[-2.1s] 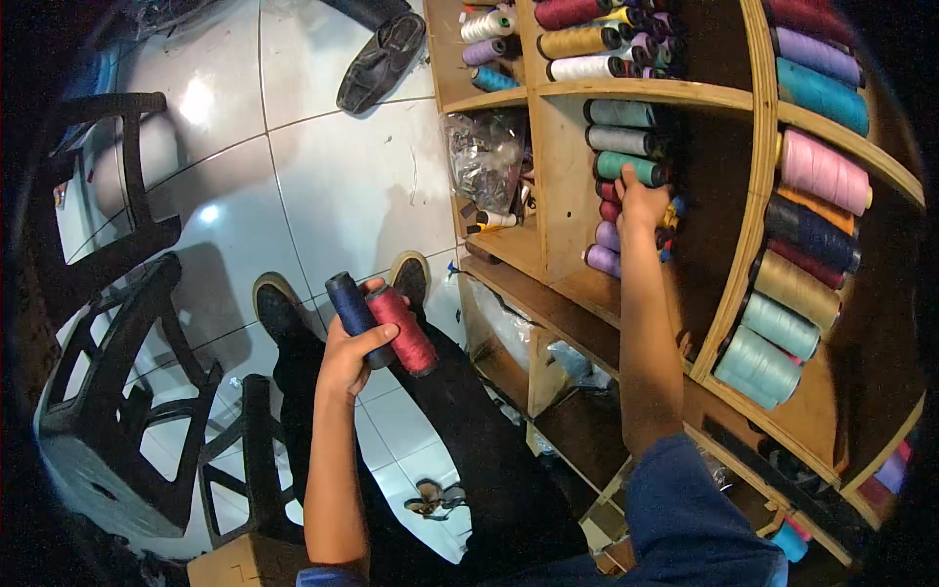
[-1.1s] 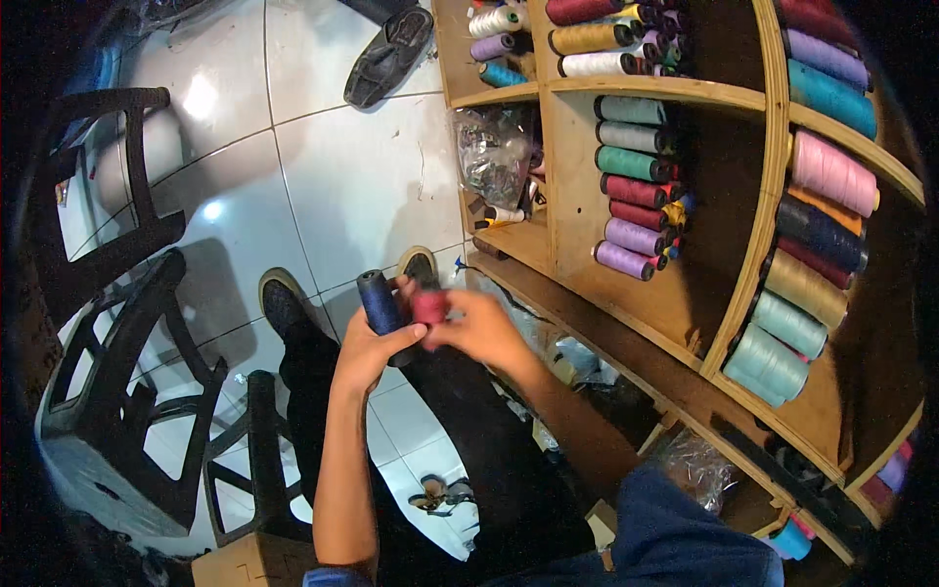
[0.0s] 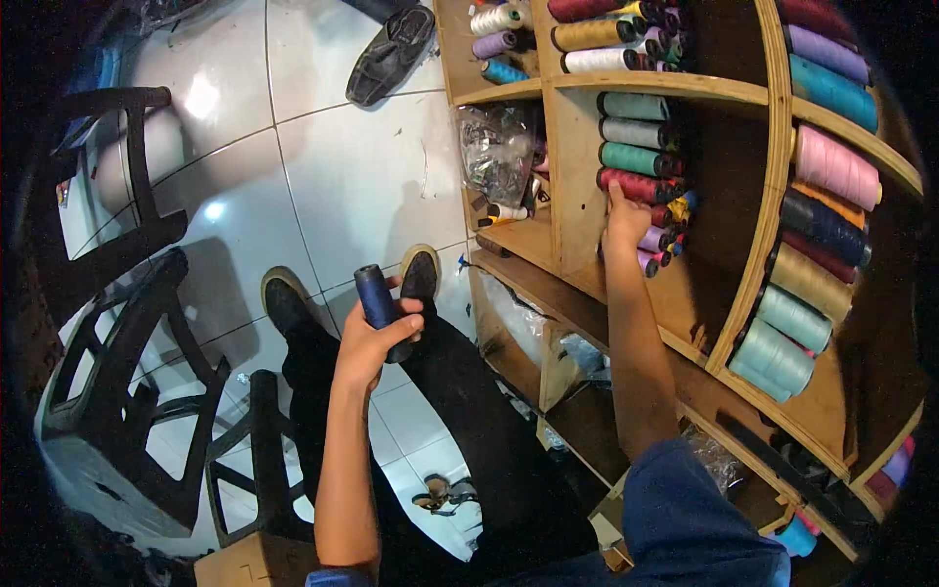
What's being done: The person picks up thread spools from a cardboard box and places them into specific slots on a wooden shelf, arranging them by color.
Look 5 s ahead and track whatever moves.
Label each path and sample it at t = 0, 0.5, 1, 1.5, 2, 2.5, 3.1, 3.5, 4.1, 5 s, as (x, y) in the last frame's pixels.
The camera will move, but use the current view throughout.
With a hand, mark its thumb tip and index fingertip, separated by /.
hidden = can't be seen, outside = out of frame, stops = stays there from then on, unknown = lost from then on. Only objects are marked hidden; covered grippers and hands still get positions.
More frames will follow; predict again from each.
navy thread spool: (379, 304) (438, 332) (621, 215) stops
neon green thread spool: hidden hidden hidden hidden hidden outside (330, 576) outside outside outside
yellow thread spool: hidden hidden hidden hidden hidden hidden outside outside outside (325, 583)
left hand: (417, 318)/(399, 282) (437, 366)/(423, 296) (437, 354)/(402, 285) (437, 355)/(405, 288) (390, 374)/(377, 333) outside (336, 581)/(325, 581) outside (318, 586)/(304, 576) (325, 573)/(320, 570)
right hand: (610, 181)/(615, 193) (448, 308)/(457, 286) (627, 206)/(639, 203) (624, 214)/(648, 201) (565, 290)/(573, 274) (453, 335)/(440, 318) (415, 541)/(401, 528) outside outside outside

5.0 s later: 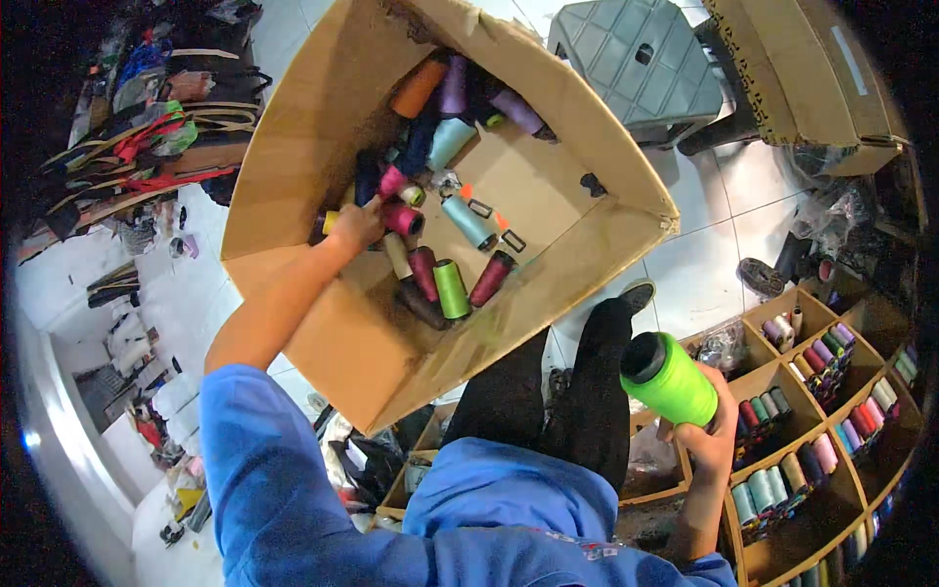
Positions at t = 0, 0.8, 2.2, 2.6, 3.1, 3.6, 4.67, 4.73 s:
neon green thread spool: (671, 382) (716, 364) (715, 424) (731, 415) stops
teal thread spool: hidden (332, 225) (694, 338) (705, 345) (722, 378) (720, 412) (747, 388) (747, 388)
yellow thread spool: (336, 223) (242, 323) (651, 327) (660, 332) (659, 336) (661, 333) (679, 324) (679, 324)
left hand: (369, 227)/(369, 221) (293, 303)/(260, 229) (669, 333)/(661, 324) (676, 340)/(670, 334) (673, 349)/(672, 342) (675, 344)/(674, 339) (691, 332)/(696, 327) (691, 331)/(696, 326)
right hand: (674, 429)/(683, 365) (722, 401)/(721, 356) (713, 426)/(722, 443) (707, 388)/(704, 398) (697, 386)/(701, 403) (701, 422)/(711, 437) (707, 414)/(723, 416) (706, 414)/(721, 415)

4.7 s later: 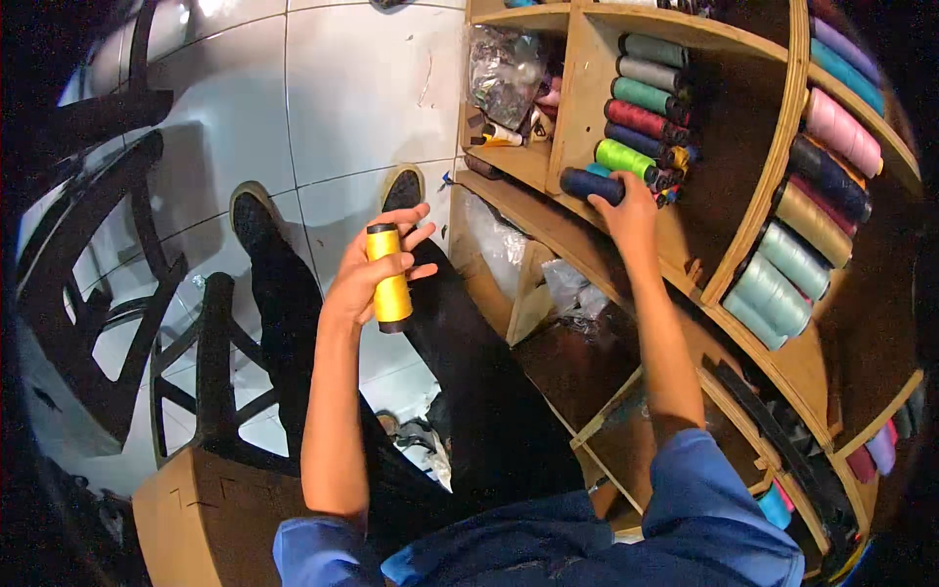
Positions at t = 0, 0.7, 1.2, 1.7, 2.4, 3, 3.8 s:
yellow thread spool: (389, 277) (389, 273) (435, 283) (610, 156) stops
brown thread spool: (336, 578) (336, 578) (336, 578) (336, 578) (336, 578) (336, 578) (331, 559)
left hand: (410, 254)/(416, 208) (413, 247)/(415, 204) (433, 268)/(407, 196) (397, 214)/(379, 186) (317, 384)/(300, 344) (314, 530)/(300, 520) (335, 523)/(315, 513)
right hand: (594, 193)/(613, 170) (582, 199)/(604, 170) (457, 250)/(459, 225) (617, 161)/(638, 148) (582, 142)/(595, 129) (366, 331)/(365, 310) (336, 447)/(332, 423)

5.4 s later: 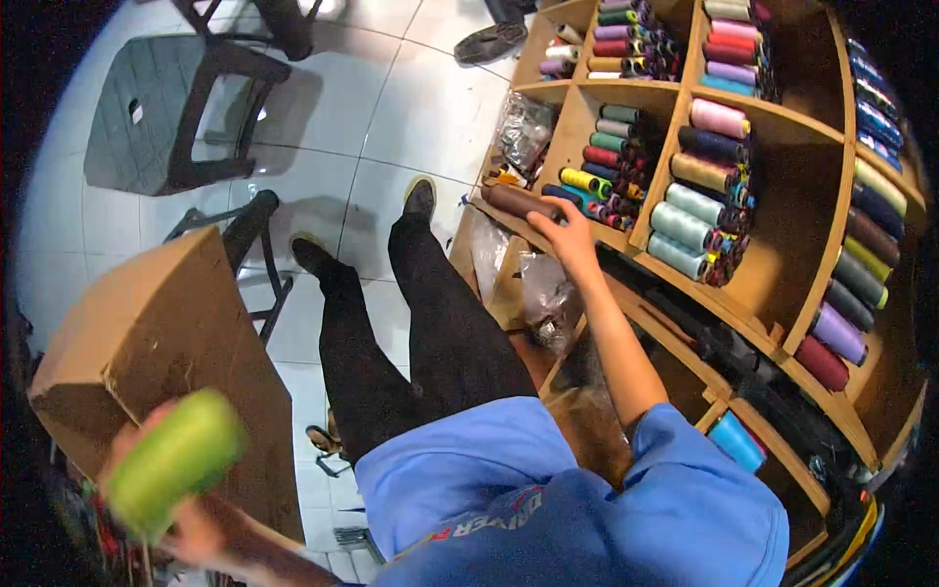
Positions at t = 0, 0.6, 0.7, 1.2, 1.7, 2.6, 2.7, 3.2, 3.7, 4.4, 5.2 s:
brown thread spool: (519, 203) (595, 173) stops
lime green thread spool: (173, 462) (500, 266) (471, 244) (489, 191) (594, 150) stops
pink thread spool: (158, 399) (158, 399) (158, 399) (158, 399) (158, 399) (158, 399) (158, 399) (158, 399) (146, 429) (129, 491) (613, 138)
magenta thread spool: (191, 391) (191, 391) (191, 391) (191, 391) (191, 391) (191, 391) (191, 391) (191, 391) (198, 353) (105, 523) (457, 207)
left hand: (180, 490)/(145, 433) (509, 261)/(506, 216) (484, 237)/(478, 196) (502, 197)/(487, 139) (497, 205)/(489, 118) (419, 224)/(420, 169) (359, 311)/(338, 259) (182, 399)/(165, 396) (197, 378)/(176, 358) (132, 517)/(102, 482) (494, 214)/(470, 191)
right hand: (539, 213)/(550, 198) (597, 173)/(613, 168) (591, 177)/(606, 171) (552, 163)/(554, 152) (599, 152)/(613, 148) (574, 130)/(580, 121) (545, 128)/(546, 120) (409, 191)/(402, 185) (421, 212)/(416, 195) (281, 288)/(272, 245) (612, 142)/(627, 143)

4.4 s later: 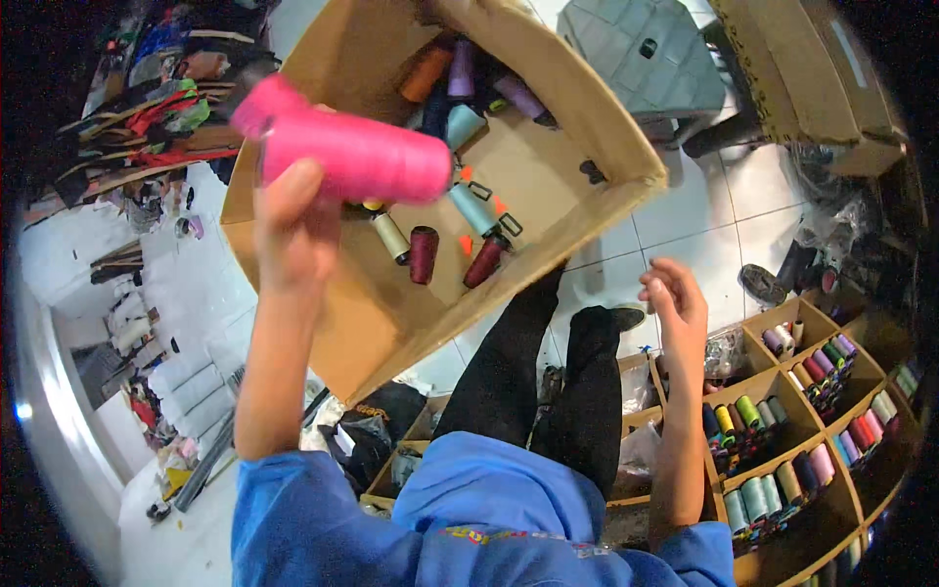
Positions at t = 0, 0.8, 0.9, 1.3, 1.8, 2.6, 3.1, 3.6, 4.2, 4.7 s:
pink thread spool: (357, 157) (768, 414) (766, 412) (750, 406) (765, 405) stops
magenta thread spool: (266, 106) (731, 369) (734, 358) (760, 307) (775, 325) (761, 405) (777, 402) stops
yellow thread spool: (371, 177) (371, 177) (371, 177) (371, 177) (371, 177) (371, 177) (371, 177) (371, 177) (383, 187) (402, 183)
left hand: (326, 167)/(322, 101) (742, 393)/(735, 368) (744, 381)/(736, 358) (767, 328)/(754, 308) (792, 338)/(782, 306) unknown
right hand: (650, 289)/(657, 258) (767, 415)/(770, 424) (766, 411)/(772, 422) (752, 404)/(758, 416) (764, 350)/(768, 340) (766, 409)/(767, 417) (761, 371)/(771, 367) (644, 343)/(649, 333) (650, 332)/(657, 322) (642, 335)/(649, 324)

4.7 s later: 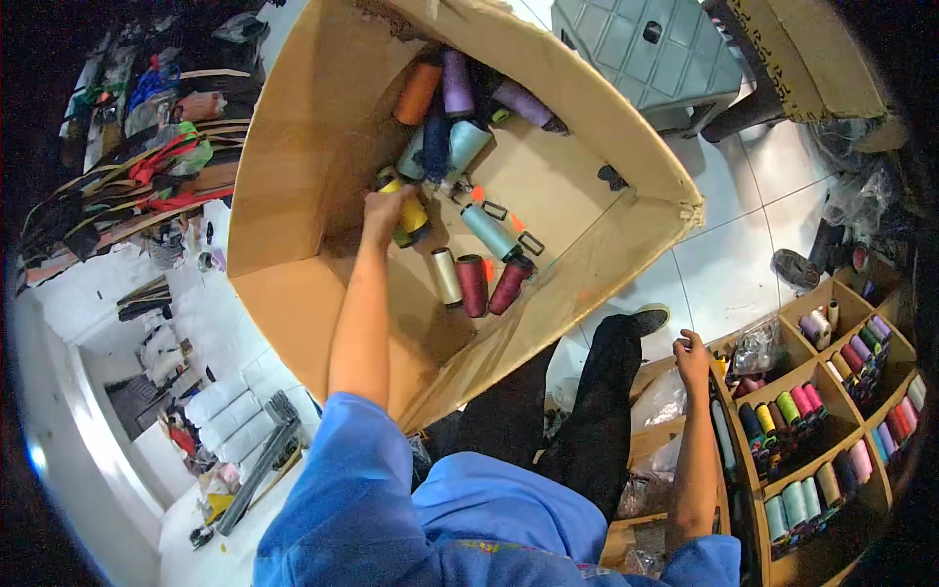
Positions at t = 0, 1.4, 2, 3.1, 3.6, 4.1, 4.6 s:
cream thread spool: hidden (337, 172) (769, 454) (816, 381) (832, 382) stops
olive green thread spool: (402, 235) (387, 228) (709, 489) (774, 372) (795, 368) (811, 368) (817, 374)
yellow thread spool: (406, 208) (334, 236) (657, 432) (706, 352) (722, 351) (753, 350) (740, 335)
left hand: (403, 182)/(393, 193) (314, 173)/(327, 165) (735, 442)/(730, 427) (768, 344)/(758, 329) (780, 345)/(772, 328) (801, 363)/(805, 325) (789, 347)/(790, 320)
right hand: (673, 339)/(679, 327) (664, 320)/(670, 304) (766, 432)/(767, 404) (810, 387)/(811, 397) (810, 377)/(812, 386) (787, 375)/(796, 371) (800, 375)/(812, 384)

